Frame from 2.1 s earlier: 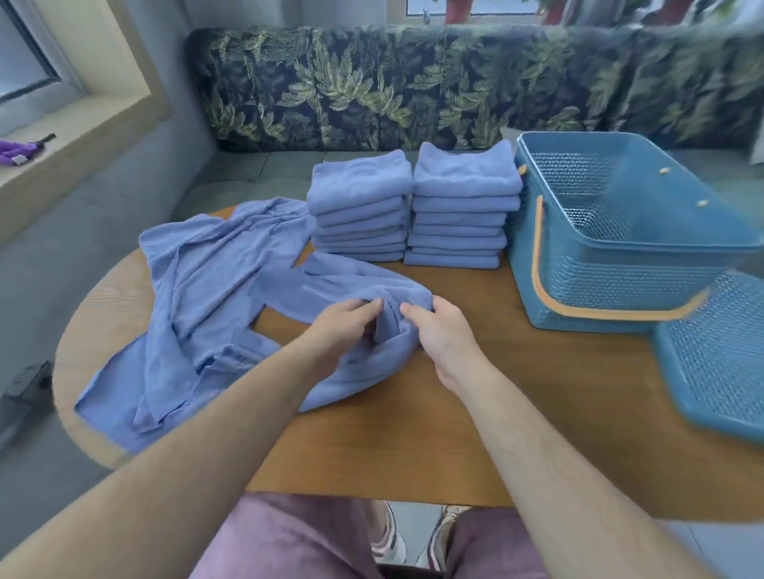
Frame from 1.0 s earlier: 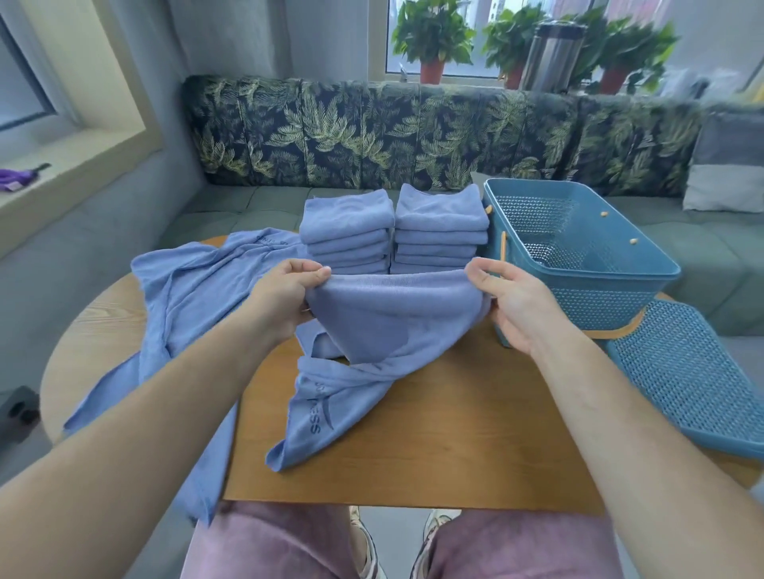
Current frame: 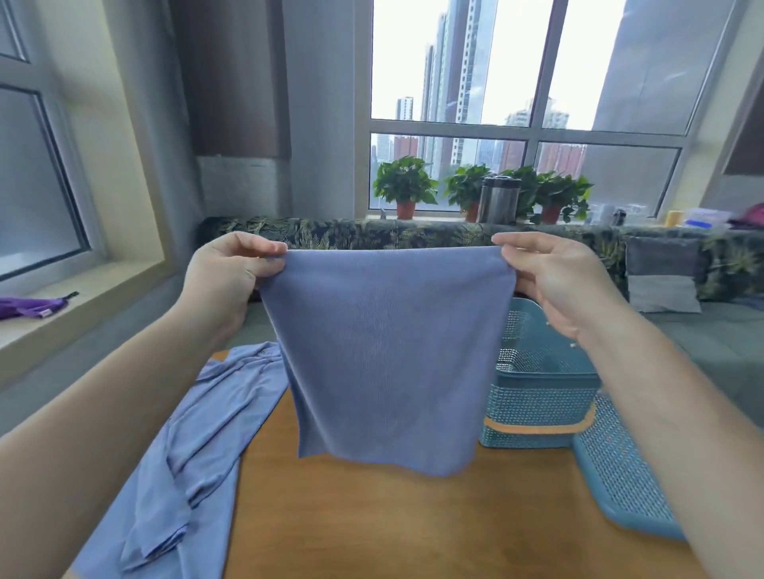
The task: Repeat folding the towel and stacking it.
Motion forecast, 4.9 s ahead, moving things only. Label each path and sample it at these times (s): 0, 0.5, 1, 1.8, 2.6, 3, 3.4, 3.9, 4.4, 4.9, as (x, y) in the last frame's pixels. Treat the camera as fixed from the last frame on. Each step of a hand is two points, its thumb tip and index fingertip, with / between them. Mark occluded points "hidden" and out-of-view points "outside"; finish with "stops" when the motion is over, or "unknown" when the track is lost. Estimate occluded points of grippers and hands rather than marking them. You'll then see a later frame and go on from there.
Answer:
blue towel: (384, 352) (366, 383) (380, 378) (379, 462) (379, 500) (377, 523) (377, 539) stops
left hand: (285, 265)/(273, 253) (294, 284)/(302, 274) (296, 377)/(305, 372) (297, 461)/(301, 503) (378, 538)/(362, 503) (378, 500)/(373, 477) (322, 443)/(319, 439) (311, 437)/(309, 437) (307, 426)/(307, 425) (310, 438)/(309, 432)
right hand: (499, 253)/(492, 244) (457, 293)/(448, 291) (463, 377)/(458, 370) (475, 465)/(474, 517) (397, 531)/(406, 498) (391, 503)/(393, 473) (429, 443)/(426, 437) (437, 446)/(436, 443) (437, 429)/(439, 431) (439, 431)/(438, 431)

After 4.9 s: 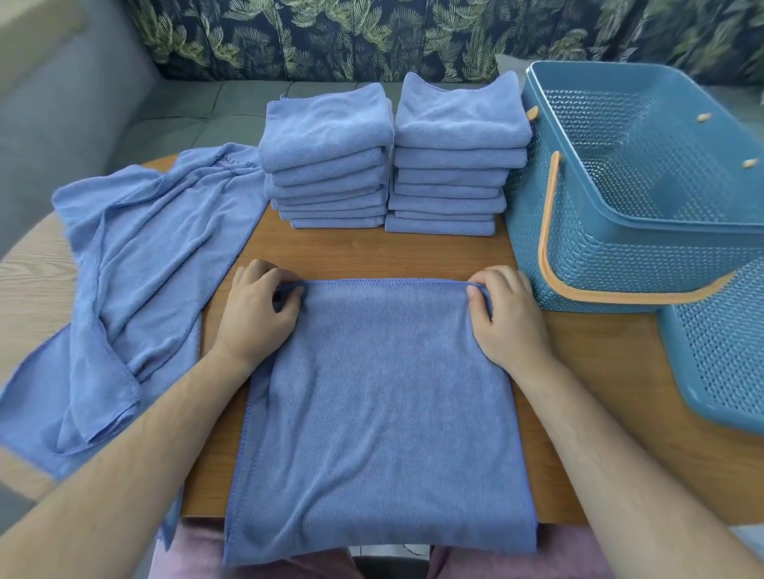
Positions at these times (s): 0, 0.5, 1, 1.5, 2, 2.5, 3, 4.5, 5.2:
blue towel: (382, 408) (381, 410) (382, 406) (377, 395) (366, 262) (381, 330) (389, 157) (385, 353) (383, 347)
left hand: (296, 292)/(295, 283) (278, 283)/(281, 281) (274, 283)/(274, 287) (207, 214)/(215, 214) outside (77, 53)/(113, 83) (72, 43)/(114, 60) (303, 297)/(304, 285) (368, 321)/(364, 283)
right hand: (475, 289)/(473, 289) (476, 301)/(472, 287) (482, 291)/(477, 284) (523, 239)/(531, 230) (698, 111)/(727, 121) (655, 83)/(654, 96) (657, 85)/(649, 83) (477, 322)/(475, 291) (404, 327)/(418, 293)

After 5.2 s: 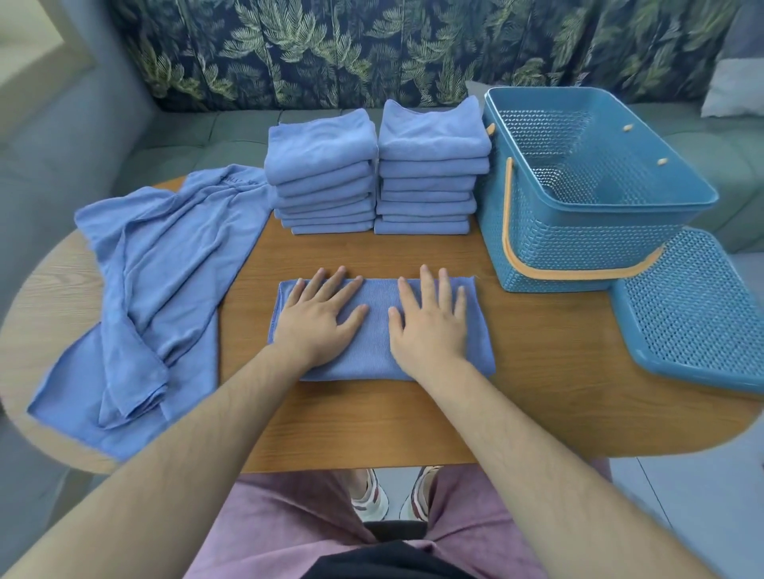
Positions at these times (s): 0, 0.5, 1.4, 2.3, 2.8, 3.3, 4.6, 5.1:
blue towel: (377, 328) (389, 322) (396, 338) (397, 329) (398, 329) (401, 354) (393, 319) (385, 285)
left hand: (364, 306)/(359, 275) (363, 335)/(335, 344) (346, 437)/(355, 410) (336, 407)/(364, 395) (356, 418)/(356, 401) (352, 377)/(349, 378) (371, 321)/(356, 294) (346, 270)/(355, 244)
right hand: (395, 309)/(405, 281) (400, 326)/(396, 304) (477, 425)/(441, 406) (472, 402)/(444, 387) (461, 401)/(449, 392) (470, 380)/(468, 361) (419, 321)/(434, 295) (436, 276)/(422, 248)

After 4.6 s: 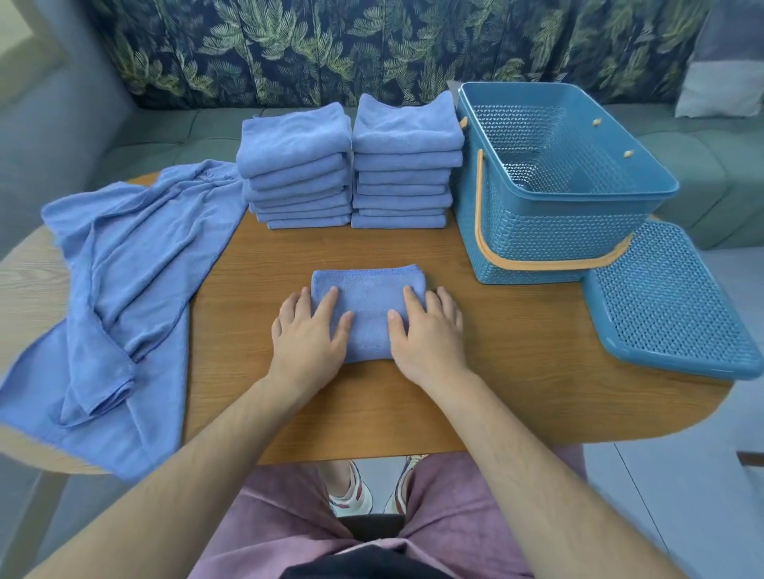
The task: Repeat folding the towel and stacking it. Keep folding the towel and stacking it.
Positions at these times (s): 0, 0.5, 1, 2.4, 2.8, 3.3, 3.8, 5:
blue towel: (369, 313) (357, 275) (288, 96) (290, 125) stops
blue towel: (143, 275) (143, 275) (143, 275) (130, 260) (108, 258) (143, 270) (109, 246) (291, 175)
left hand: (346, 314)/(331, 288) (317, 261)/(325, 235) (243, 81)/(243, 60) (152, 265)/(144, 268) (164, 267)/(153, 275) (143, 265)/(123, 280) (84, 167)/(76, 167) outside
right hand: (394, 313)/(410, 288) (407, 267)/(394, 239) (341, 79)/(329, 61) (188, 265)/(189, 259) (180, 229)/(201, 244) (201, 242)/(207, 242) (233, 182)/(232, 176) (518, 18)/outside

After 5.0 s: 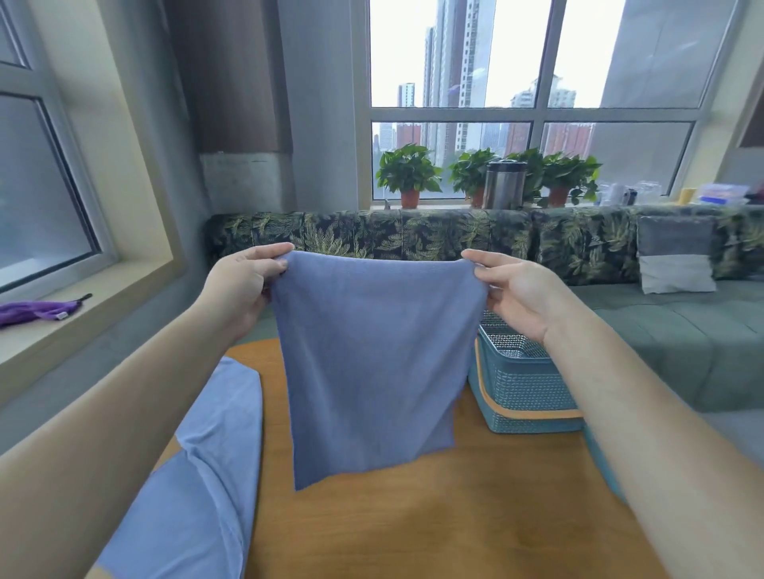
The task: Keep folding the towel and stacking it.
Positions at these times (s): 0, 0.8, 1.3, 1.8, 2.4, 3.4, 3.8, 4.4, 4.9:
blue towel: (372, 352) (384, 372) (382, 393) (385, 463) (387, 479) (388, 498) (388, 495) stops
left hand: (286, 268)/(294, 251) (310, 287)/(303, 290) (299, 391)/(299, 396) (299, 490)/(296, 503) (319, 487)/(308, 528) (333, 437)/(332, 429) (323, 425)/(321, 427) (318, 411)/(317, 413) (321, 413)/(320, 414)
right hand: (473, 276)/(461, 257) (474, 290)/(470, 289) (475, 397)/(466, 398) (478, 499)/(470, 501) (476, 497)/(479, 532) (434, 433)/(425, 418) (444, 430)/(440, 425) (444, 415)/(441, 406) (440, 419)/(438, 412)

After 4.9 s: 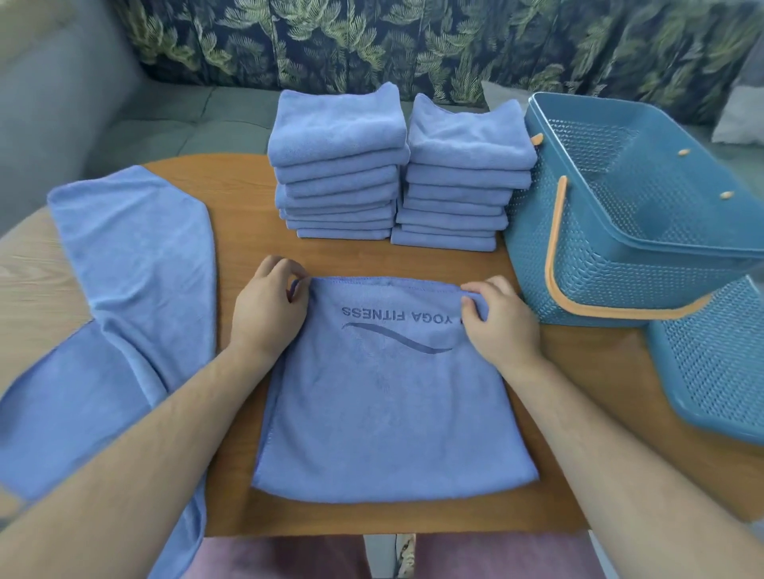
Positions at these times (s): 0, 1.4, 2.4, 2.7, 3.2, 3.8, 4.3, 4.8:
blue towel: (392, 388) (390, 411) (435, 414) (412, 329) (426, 368) (393, 367) (389, 336) (385, 339)
left hand: (303, 280)/(301, 281) (257, 264)/(247, 272) (152, 145)/(162, 147) (216, 156)/(222, 161) (252, 357)/(257, 368) (284, 308)/(283, 314) (296, 287)/(284, 284) (373, 328)/(367, 293)
right hand: (467, 300)/(465, 289) (514, 321)/(533, 323) outside/(752, 179) (626, 198)/(612, 197) (585, 351)/(582, 362) (505, 318)/(502, 327) (478, 293)/(482, 289) (400, 329)/(408, 295)

